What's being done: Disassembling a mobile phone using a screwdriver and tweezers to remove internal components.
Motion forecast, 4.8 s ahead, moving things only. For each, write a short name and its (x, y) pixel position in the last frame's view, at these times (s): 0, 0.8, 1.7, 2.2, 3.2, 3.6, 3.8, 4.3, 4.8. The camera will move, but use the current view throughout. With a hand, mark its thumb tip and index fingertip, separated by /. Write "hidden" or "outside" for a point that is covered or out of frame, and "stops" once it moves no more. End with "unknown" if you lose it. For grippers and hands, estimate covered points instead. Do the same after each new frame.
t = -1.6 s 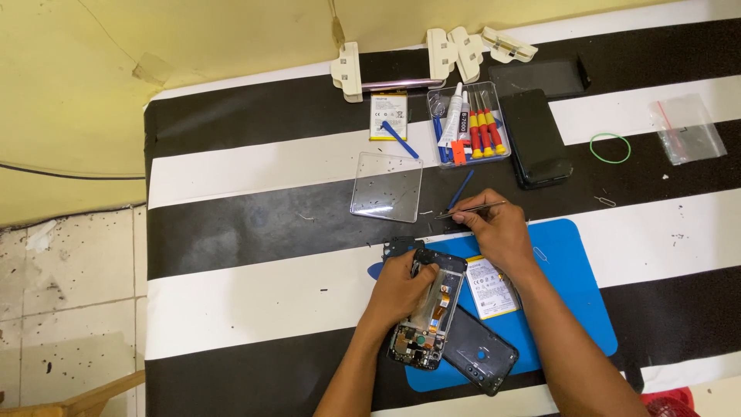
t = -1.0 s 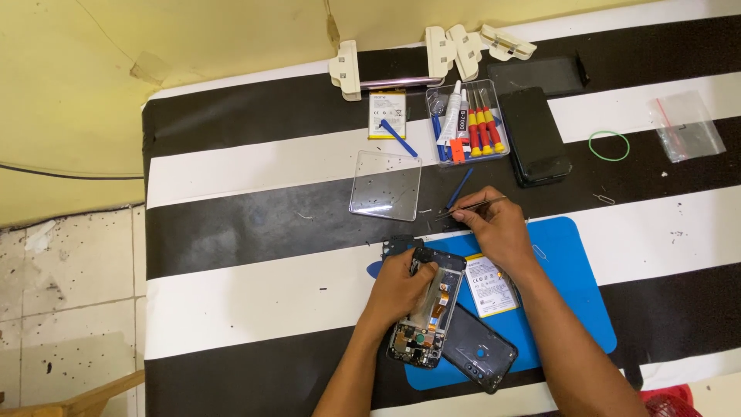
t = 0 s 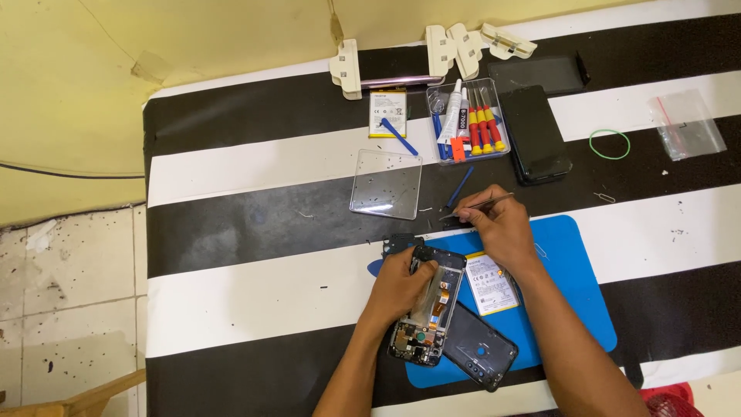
silver tweezers: (478, 205) (475, 217) (466, 225) (467, 224) (486, 211) (591, 197) (595, 214) (572, 249) (572, 249)
red and yellow screwdriver: hidden hidden (547, 287) (547, 287) (547, 287) (547, 287) (547, 287) (570, 299) (579, 250)
left hand: (435, 262)/(433, 274) (432, 259)/(433, 273) (433, 260)/(433, 272) (432, 261)/(432, 271) (418, 251)/(423, 277) (415, 250)/(434, 252) (414, 251)/(433, 253) (410, 257)/(430, 230) (416, 262)/(435, 240)
right hand: (464, 207)/(466, 209) (458, 219)/(466, 218) (444, 229)/(452, 229) (444, 229)/(452, 228) (472, 210)/(477, 209) (563, 193)/(566, 194) (571, 222)/(584, 231) (526, 297)/(542, 266) (505, 227)/(541, 179)

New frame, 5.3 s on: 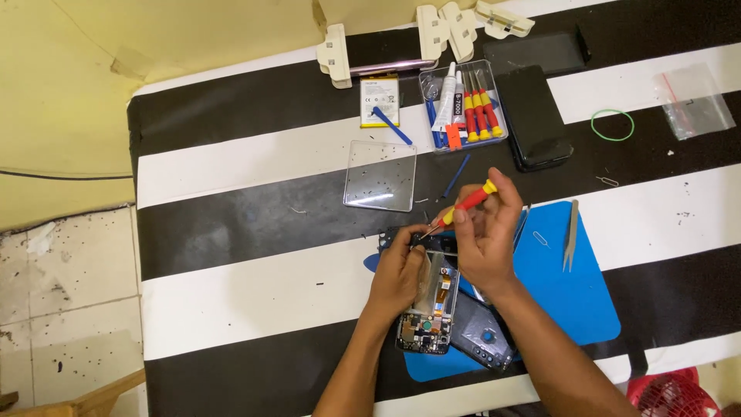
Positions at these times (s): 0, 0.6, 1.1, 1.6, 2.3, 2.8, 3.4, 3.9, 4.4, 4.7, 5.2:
red and yellow screwdriver: (460, 208) (443, 238) (445, 243) (454, 247) (450, 251) (446, 251) (455, 247) (456, 248) (457, 246) (457, 243) (451, 241)
right hand: (464, 211)/(495, 170) (431, 240)/(447, 211) (431, 243)/(445, 219) (429, 236)/(448, 206) (432, 241)/(437, 222) (425, 251)/(435, 224) (429, 247)/(442, 223) (428, 238)/(432, 223) (425, 242)/(438, 217) stops

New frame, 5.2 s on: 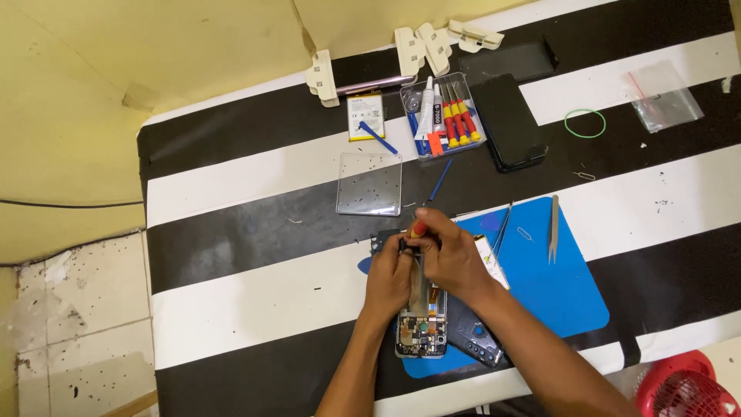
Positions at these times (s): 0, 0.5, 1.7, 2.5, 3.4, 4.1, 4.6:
opened phone chassis: (421, 295) (423, 296) (416, 288) stops
silver tweezers: (553, 229) (553, 229) (553, 229) (556, 227) (544, 204) (431, 171) (407, 188)
red and yellow screwdriver: (418, 228) (425, 227) (563, 257) (515, 248) stops
left hand: (406, 250)/(416, 241) (403, 251)/(416, 243) (396, 247)/(410, 244) (392, 245)/(401, 243) (396, 245)/(406, 240) stops
right hand: (415, 237)/(419, 211) (412, 234)/(422, 208) (541, 278)/(576, 218) (550, 237)/(565, 249) (536, 208)/(557, 216) (418, 174)/(419, 169) (396, 193)/(397, 179)

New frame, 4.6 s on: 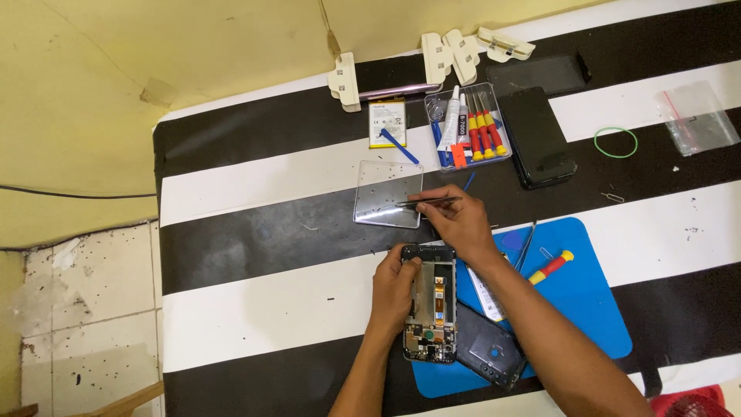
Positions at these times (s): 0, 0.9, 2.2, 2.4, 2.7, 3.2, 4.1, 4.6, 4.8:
silver tweezers: (428, 202) (429, 207) (450, 201) (464, 206) (469, 252) (467, 264) stops
left hand: (418, 262)/(428, 256) (419, 261)/(428, 257) (418, 267)/(429, 255) (419, 269)/(428, 253) (423, 271)/(432, 238) (423, 269)/(427, 232) (444, 268)/(428, 230) stops
right hand: (417, 206)/(419, 191) (415, 210)/(420, 202) (435, 204)/(438, 196) (448, 209)/(452, 200) (456, 254)/(462, 249) (451, 259)/(458, 255) stops

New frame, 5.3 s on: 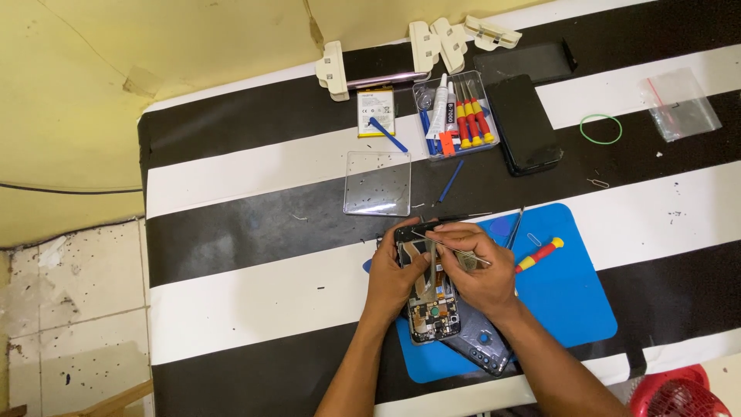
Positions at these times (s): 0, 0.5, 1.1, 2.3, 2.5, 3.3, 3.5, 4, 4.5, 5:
silver tweezers: (453, 248) (455, 240) (459, 236) (580, 237) stops
red and yellow screwdriver: (533, 259) (533, 259) (533, 259) (534, 255) (560, 251) (463, 206) (464, 205) (460, 195) (457, 202) (454, 201)
left hand: (432, 256)/(416, 218) (417, 254)/(414, 221) (415, 253)/(418, 223) (432, 255)/(417, 224) (434, 254)/(417, 223) (416, 241)/(417, 224) stops
right hand: (437, 242)/(443, 242) (441, 240)/(449, 236) (442, 237)/(450, 230) (533, 246)/(550, 228) (558, 253)/(587, 225) (450, 214)/(501, 176) (451, 212)/(504, 176) (452, 197)/(497, 164) (445, 208)/(491, 173) (441, 206)/(488, 171)

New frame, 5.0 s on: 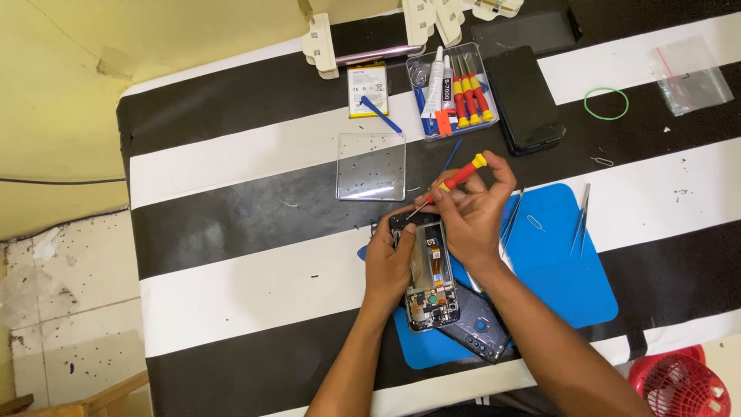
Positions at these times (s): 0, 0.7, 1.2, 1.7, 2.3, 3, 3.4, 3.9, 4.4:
red and yellow screwdriver: (449, 184) (427, 209) (427, 212) (433, 210) (427, 208) (421, 212) (422, 208) (576, 256) (577, 261)
left hand: (410, 227)/(412, 209) (407, 228)/(410, 210) (408, 227)/(411, 212) (409, 227)/(412, 213) (410, 228)/(412, 216) (411, 230)/(414, 221) (412, 229)/(414, 219) (397, 229)/(396, 214) (370, 258)/(375, 253)
right hand: (437, 189)/(485, 152) (412, 217)/(440, 185) (415, 215)/(429, 189) (416, 215)/(439, 186) (412, 217)/(427, 184) (406, 217)/(414, 189) (411, 217)/(419, 183) (567, 279)/(593, 217) (490, 299)/(488, 258)

